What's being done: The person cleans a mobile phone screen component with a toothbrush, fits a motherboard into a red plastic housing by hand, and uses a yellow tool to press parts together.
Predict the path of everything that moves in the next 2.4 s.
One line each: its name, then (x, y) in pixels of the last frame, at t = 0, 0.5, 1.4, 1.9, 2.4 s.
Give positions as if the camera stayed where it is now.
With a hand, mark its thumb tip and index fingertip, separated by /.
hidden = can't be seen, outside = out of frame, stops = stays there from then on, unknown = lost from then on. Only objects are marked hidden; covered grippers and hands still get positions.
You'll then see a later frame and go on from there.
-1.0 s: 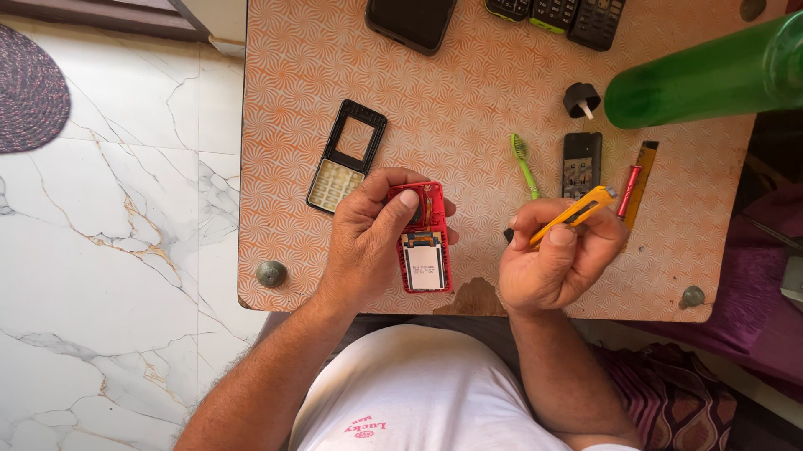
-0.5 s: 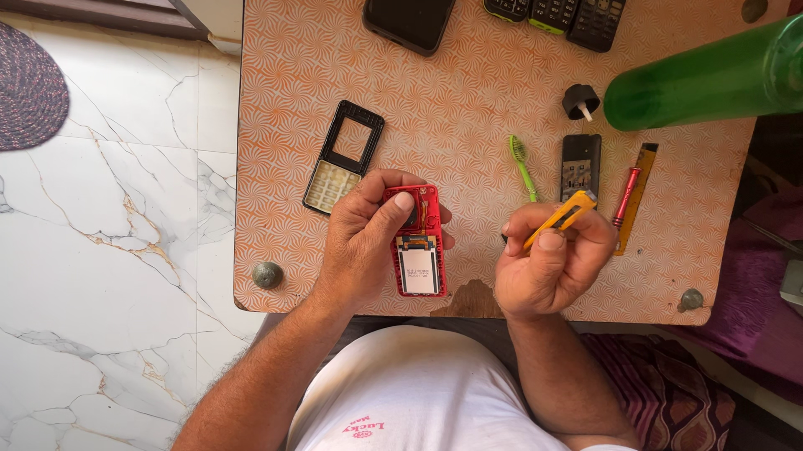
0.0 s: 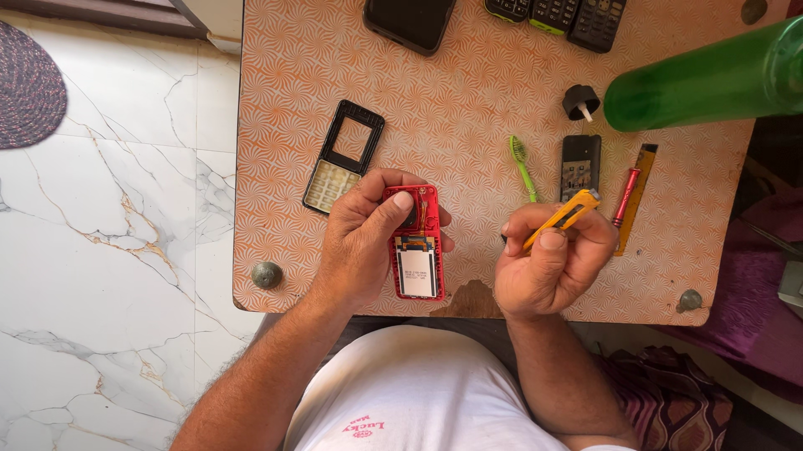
red phone housing with motherboard: (415, 242) (414, 249) (437, 233) (438, 234) (439, 241)
left hand: (405, 196)/(423, 188) (407, 194)/(426, 189) (422, 215)/(439, 180) stops

